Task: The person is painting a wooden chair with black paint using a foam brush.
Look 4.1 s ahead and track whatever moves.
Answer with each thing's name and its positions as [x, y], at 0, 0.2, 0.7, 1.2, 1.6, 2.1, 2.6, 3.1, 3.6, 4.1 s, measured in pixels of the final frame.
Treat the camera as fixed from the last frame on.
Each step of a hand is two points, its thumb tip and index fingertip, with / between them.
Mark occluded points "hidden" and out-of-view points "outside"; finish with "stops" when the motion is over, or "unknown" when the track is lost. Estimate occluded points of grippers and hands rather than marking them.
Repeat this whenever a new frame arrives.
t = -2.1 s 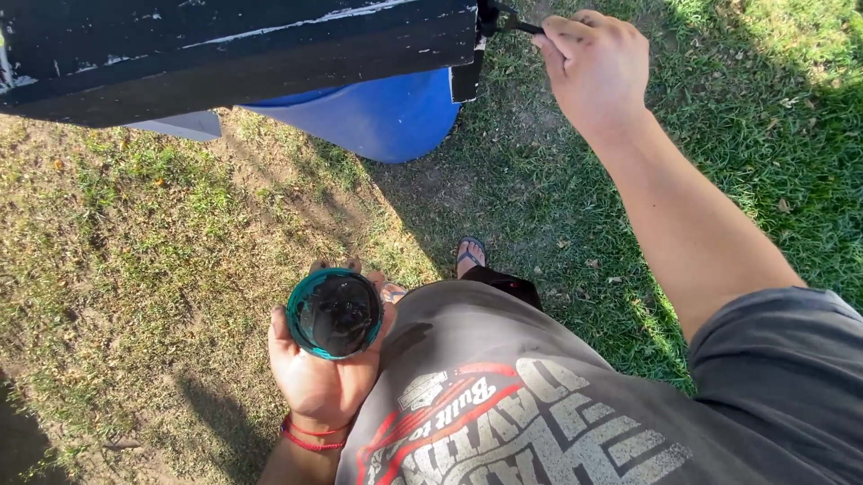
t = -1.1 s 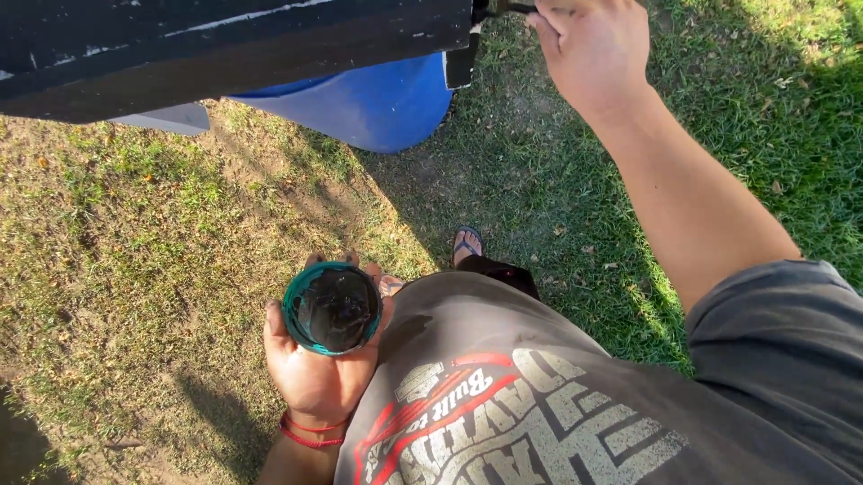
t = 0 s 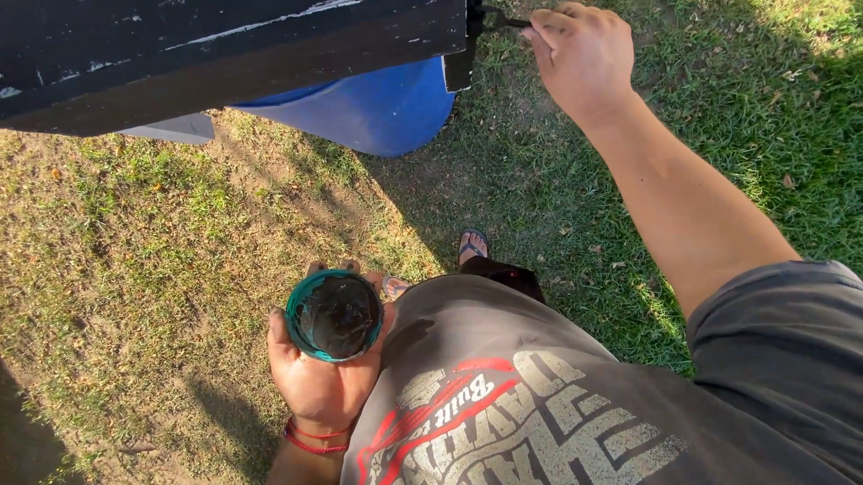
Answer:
small black foam paint roller: [512, 22] [507, 20] [532, 38] [499, 61] [500, 35] [520, 28] [522, 45] [501, 36] [522, 22] [487, 70]
right hand: [530, 23]/[538, 37] [522, 25]/[535, 39] [548, 41]/[548, 41] [506, 71]/[512, 95] [514, 43]/[519, 55] [536, 37]/[540, 47] [535, 50]/[541, 57] [521, 38]/[528, 54] [533, 36]/[539, 44] [486, 79]/[479, 92]

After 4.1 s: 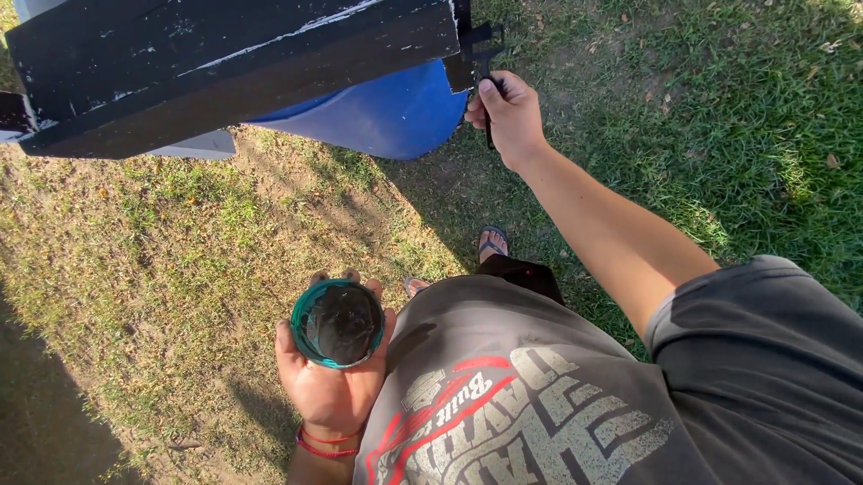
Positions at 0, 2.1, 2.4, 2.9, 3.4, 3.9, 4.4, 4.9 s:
small black foam paint roller: [485, 73] outside [508, 25] [504, 17] [506, 12] [500, 35] [505, 59] [492, 121]
right hand: [485, 82]/[479, 95] outside [524, 33]/[530, 44] [520, 21]/[528, 34] [520, 14]/[524, 24] [516, 40]/[521, 51] [519, 67]/[518, 67] [492, 122]/[502, 133]

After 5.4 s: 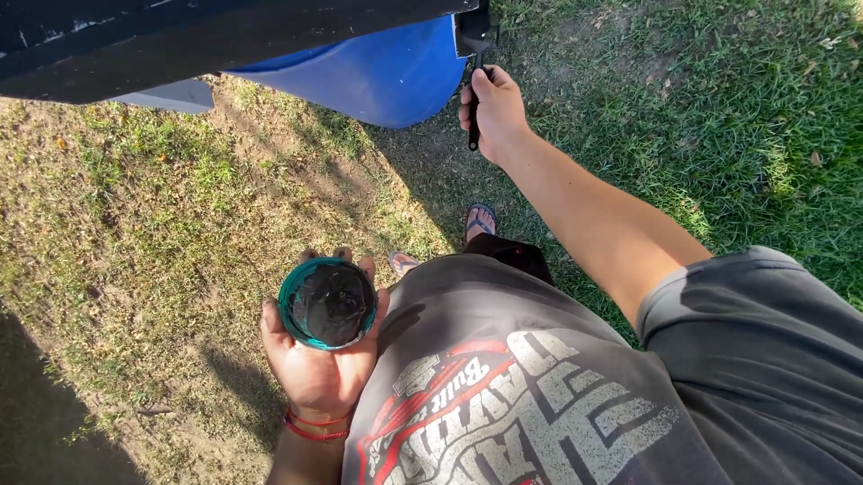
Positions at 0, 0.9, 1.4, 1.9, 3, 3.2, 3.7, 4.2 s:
teal cup of black paint: [328, 303] [318, 311] [317, 319] [326, 332] [372, 298] [381, 295] stops
small black foam paint roller: [477, 67] [478, 42] [471, 114] [474, 98] [496, 71] [497, 84] [492, 94] [480, 90]
left hand: [270, 304]/[307, 257] [258, 316]/[302, 267] [257, 323]/[302, 273] [280, 333]/[315, 294] [331, 295]/[361, 265] [340, 292]/[371, 262] stops
right hand: [476, 75]/[470, 83] [483, 54]/[466, 43] [473, 52]/[460, 73] [486, 60]/[467, 63] [497, 80]/[490, 91] [498, 91]/[492, 99] [492, 100]/[486, 108] [481, 97]/[475, 106]

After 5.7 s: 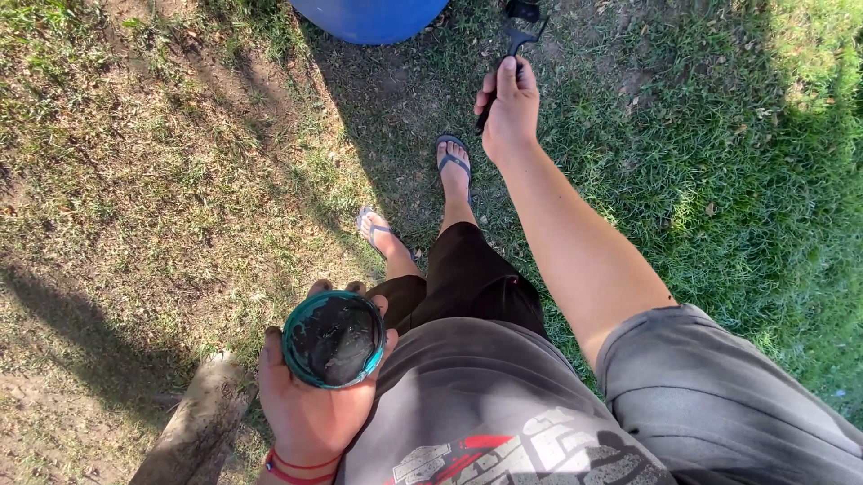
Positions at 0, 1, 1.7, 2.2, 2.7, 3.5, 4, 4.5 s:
small black foam paint roller: [512, 50] [505, 38] [501, 49] [497, 39] [510, 46] outside outside [533, 18]
right hand: [507, 60]/[497, 63] [503, 46]/[494, 58] [498, 60]/[488, 68] [494, 51]/[481, 58] [506, 58]/[493, 60] [562, 17]/[546, 23] [563, 12]/[546, 15] [526, 38]/[515, 48]

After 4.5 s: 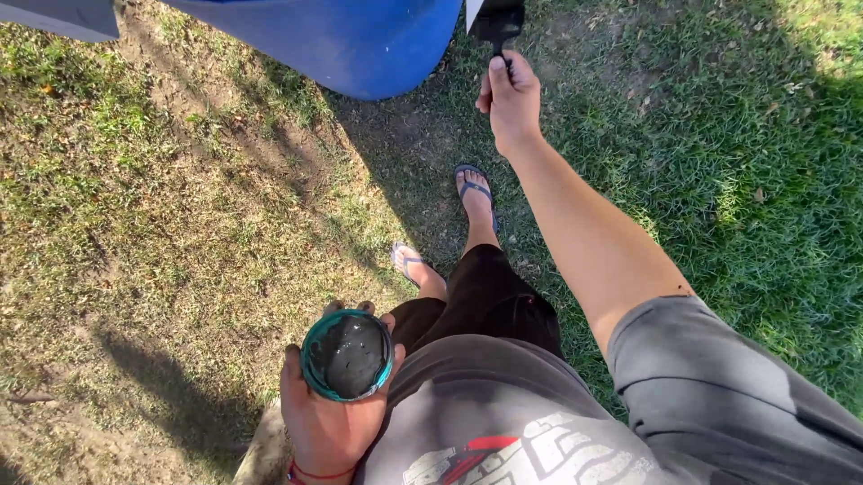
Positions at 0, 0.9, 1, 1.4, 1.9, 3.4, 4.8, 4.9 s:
teal cup of black paint: [348, 356] [340, 346] [339, 347] [277, 425] outside [169, 388] [7, 371] [9, 360]
small black foam paint roller: [498, 47] [486, 108] [493, 129] [542, 220] [563, 224] [481, 23] [546, 23] outside
left hand: [291, 348]/[338, 305] [286, 342]/[330, 301] [282, 344]/[329, 300] [200, 434]/[265, 364] outside [37, 425]/[150, 319] outside outside
right hand: [495, 65]/[487, 75] [484, 116]/[479, 132] [493, 140]/[487, 148] [546, 230]/[543, 229] [570, 240]/[568, 248] [484, 43]/[464, 49] [567, 45]/[572, 18] [564, 30]/[567, 11]

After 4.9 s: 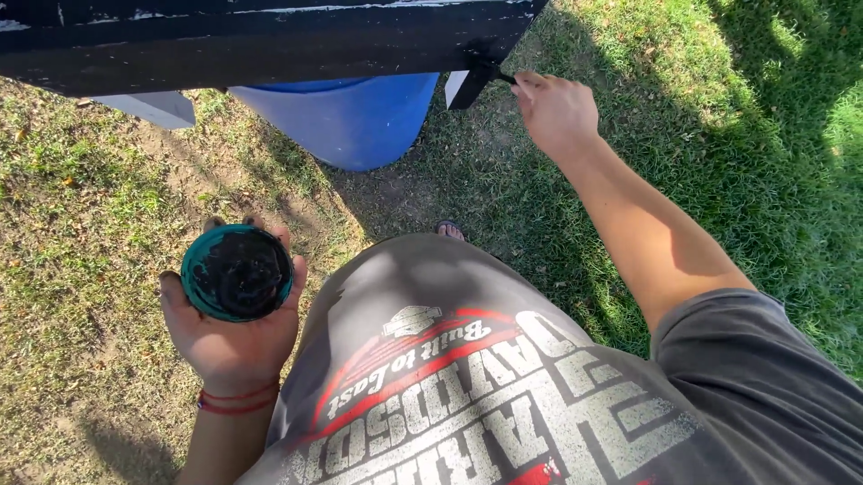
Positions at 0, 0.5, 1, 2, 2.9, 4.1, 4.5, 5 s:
teal cup of black paint: [237, 272] [238, 272] [219, 293] [194, 313] [58, 397] outside outside outside
small black foam paint roller: [504, 77] [525, 75] [416, 86] [365, 74] [332, 90] [163, 109] [101, 118] [97, 130]
left hand: [167, 278]/[214, 227] [167, 278]/[219, 227] [141, 303]/[196, 245] [118, 330]/[162, 272] outside/[33, 355] outside outside outside
right hand: [520, 92]/[519, 83] [539, 88]/[536, 79] [429, 101]/[438, 96] [380, 86]/[396, 88] [341, 100]/[354, 94] [168, 123]/[189, 110] [101, 130]/[92, 139] [98, 142]/[86, 151]

